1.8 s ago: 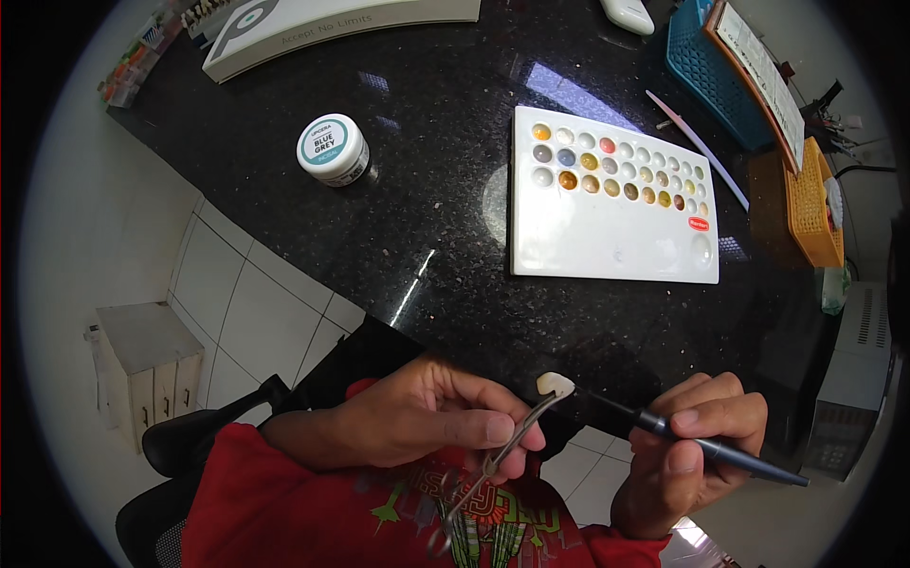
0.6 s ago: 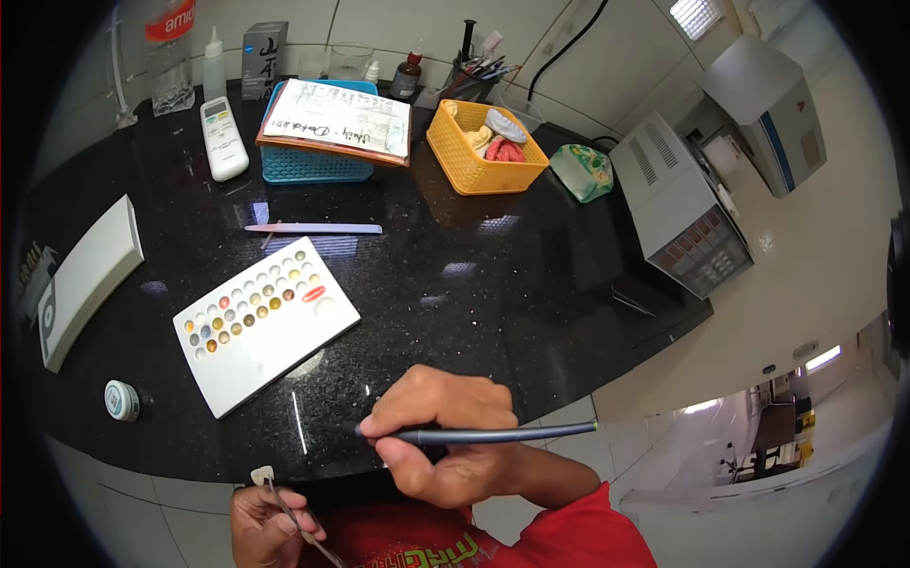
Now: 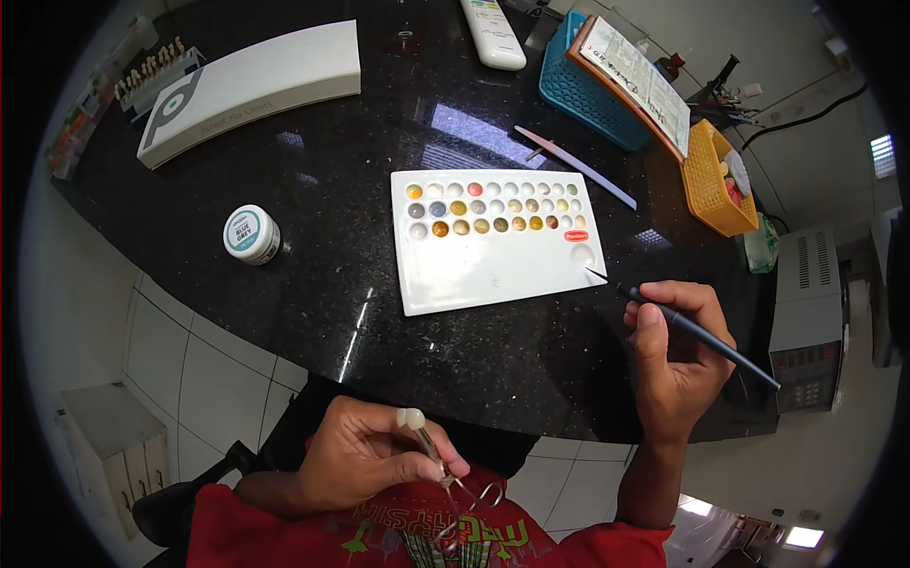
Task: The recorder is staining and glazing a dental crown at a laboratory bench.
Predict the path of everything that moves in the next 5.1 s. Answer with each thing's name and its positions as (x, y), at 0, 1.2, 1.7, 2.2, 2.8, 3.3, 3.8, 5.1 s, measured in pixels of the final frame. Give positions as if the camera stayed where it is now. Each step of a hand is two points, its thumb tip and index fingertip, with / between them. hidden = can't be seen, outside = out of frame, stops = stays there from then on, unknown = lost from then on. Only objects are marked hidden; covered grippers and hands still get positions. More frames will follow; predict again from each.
dark-handled fine brush: (685, 325) (550, 467) (552, 466) (550, 466) (695, 329) (686, 312) (597, 438) (564, 432)
metal locking forceps: (444, 471) (472, 480) (474, 482) (468, 481) (471, 481) (469, 463) (466, 468) (457, 470)
white two-unit dental crown: (411, 419) (455, 391) (459, 391) (455, 391) (451, 413) (455, 394) (459, 387) (459, 384)
left hand: (437, 467)/(451, 454) (474, 461)/(465, 456) (475, 464)/(469, 458) (468, 463)/(463, 457) (459, 462)/(476, 446) (457, 449)/(478, 434) (456, 444)/(487, 433) (449, 442)/(478, 444)
right hand: (646, 306)/(652, 293) (527, 478)/(553, 441) (527, 478)/(553, 437) (517, 482)/(546, 438) (661, 308)/(664, 295) (648, 293)/(651, 281) (585, 458)/(605, 416) (531, 436)/(556, 408)

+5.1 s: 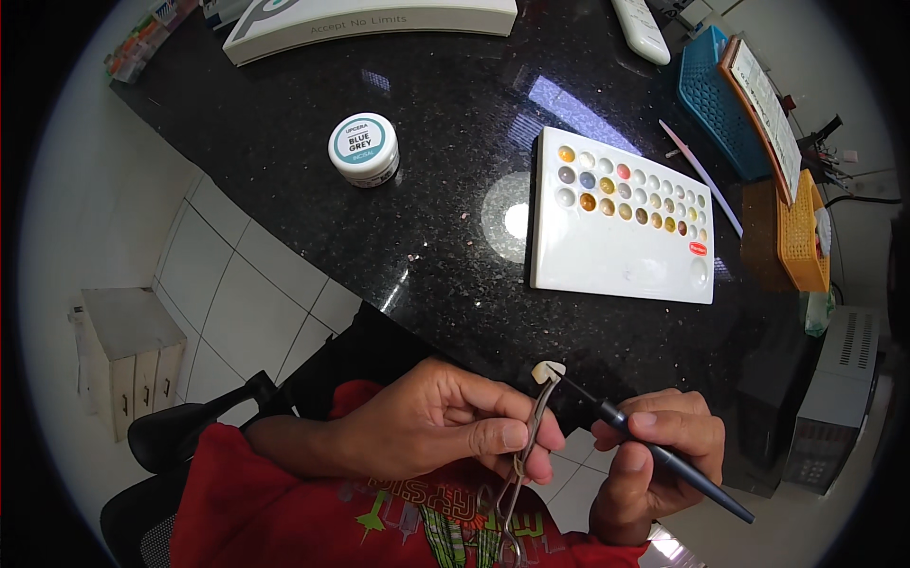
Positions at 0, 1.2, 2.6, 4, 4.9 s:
dark-handled fine brush: (654, 446) (717, 148) (703, 354) (626, 414) (629, 414)
metal locking forceps: (520, 463) (456, 377) (475, 356) (456, 371) (459, 375)
white two-unit dental crown: (547, 371) (486, 381) (508, 356) (487, 381) (489, 386)
left hand: (525, 432)/(546, 438) (434, 380)/(436, 357) (444, 357)/(451, 333) (432, 370)/(444, 352) (435, 376)/(443, 355)
right hand: (627, 446)/(647, 419) (660, 160)/(658, 160) (697, 383)/(696, 345) (573, 429)/(602, 391) (580, 422)/(605, 383)

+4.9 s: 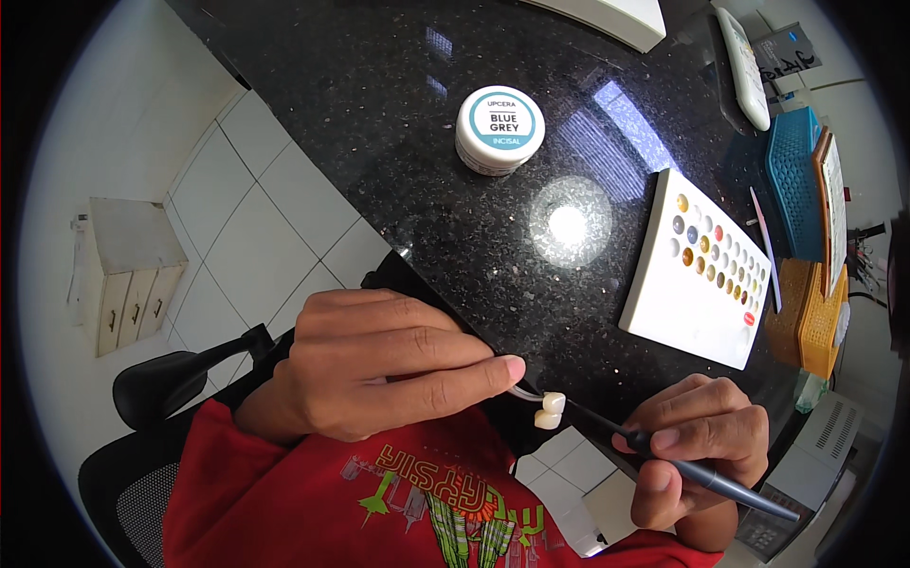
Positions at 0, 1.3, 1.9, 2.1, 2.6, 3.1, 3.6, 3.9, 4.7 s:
dark-handled fine brush: (678, 464) (794, 258) (738, 441) (674, 480) stops
white two-unit dental crown: (550, 410) (539, 425) (556, 405) stops
right hand: (632, 462)/(666, 433) (748, 251)/(745, 242) (713, 459)/(740, 418) (626, 485)/(668, 456) (614, 474)/(654, 446) (613, 476)/(649, 448) (614, 478)/(647, 449) (609, 481)/(643, 453) (611, 478)/(641, 452)

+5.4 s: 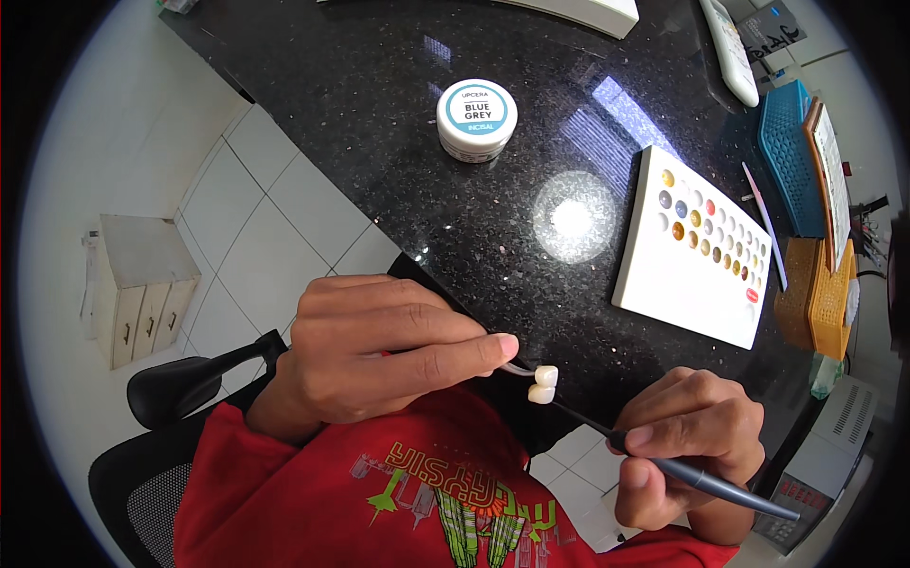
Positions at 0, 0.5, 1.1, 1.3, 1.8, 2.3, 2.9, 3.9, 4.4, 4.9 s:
dark-handled fine brush: (673, 466) (675, 455) (670, 459) (677, 453) (674, 455) (672, 452) (675, 456) (833, 277) (801, 243) (794, 243)
metal locking forceps: (513, 369) (516, 370) (515, 372) (515, 372) (515, 373) (517, 373) (519, 372) (522, 364) (479, 388) (487, 418)
white two-unit dental crown: (543, 385) (545, 386) (545, 388) (545, 388) (546, 391) (547, 388) (549, 389) (553, 376) (506, 400) (506, 375)
right hand: (608, 463)/(640, 439) (620, 450)/(652, 424) (612, 452)/(641, 424) (623, 448)/(653, 419) (618, 447)/(649, 421) (618, 446)/(648, 418) (618, 454)/(649, 422) (810, 245)/(802, 239) (759, 224)/(758, 225) (744, 220)/(740, 221)

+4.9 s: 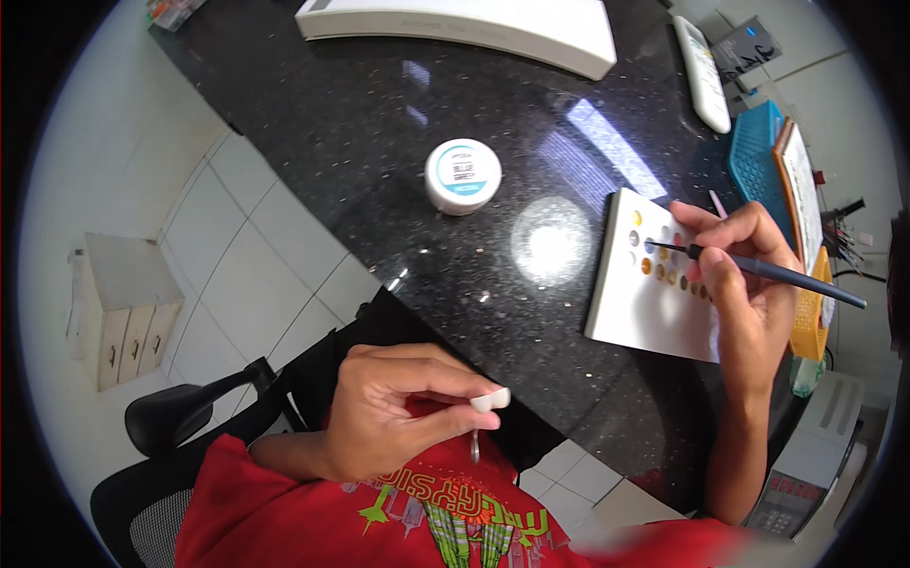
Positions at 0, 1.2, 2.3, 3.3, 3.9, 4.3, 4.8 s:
dark-handled fine brush: (759, 267) (604, 480) (594, 465) (594, 466) (606, 475) (611, 485) (600, 472)
metal locking forceps: (475, 440) (490, 429) (486, 443) (487, 437) stops
white two-unit dental crown: (491, 400) (512, 404) (495, 391) (501, 397) (511, 399) (519, 401) (511, 397)
right hand: (710, 249)/(707, 250) (556, 465)/(599, 450) (565, 465)/(591, 451) (560, 467)/(596, 453) (568, 474)/(605, 462) stops

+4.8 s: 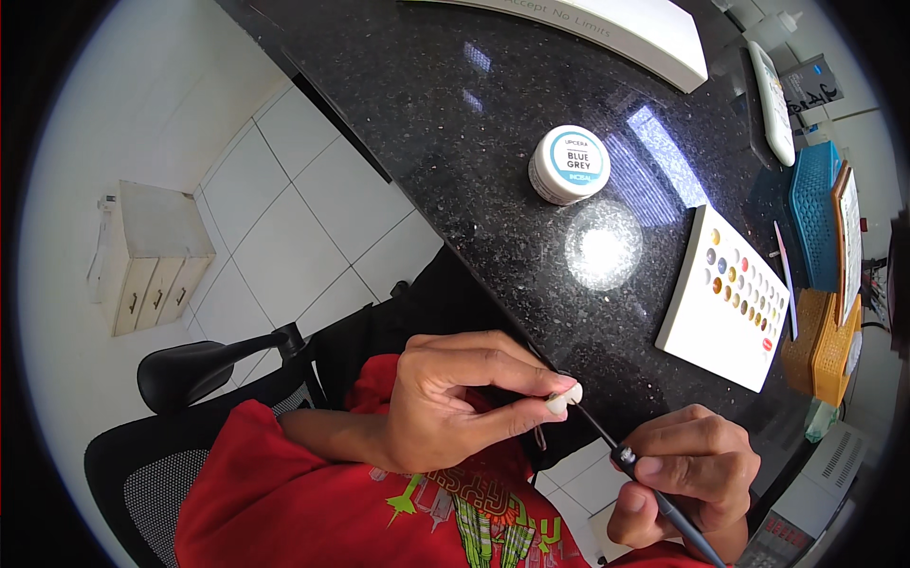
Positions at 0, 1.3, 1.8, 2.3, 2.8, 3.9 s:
right hand: (613, 480)/(651, 470) (631, 501)/(654, 481) (624, 502)/(649, 480) (613, 488)/(643, 475) (623, 492)/(645, 476) (600, 484)/(633, 476)

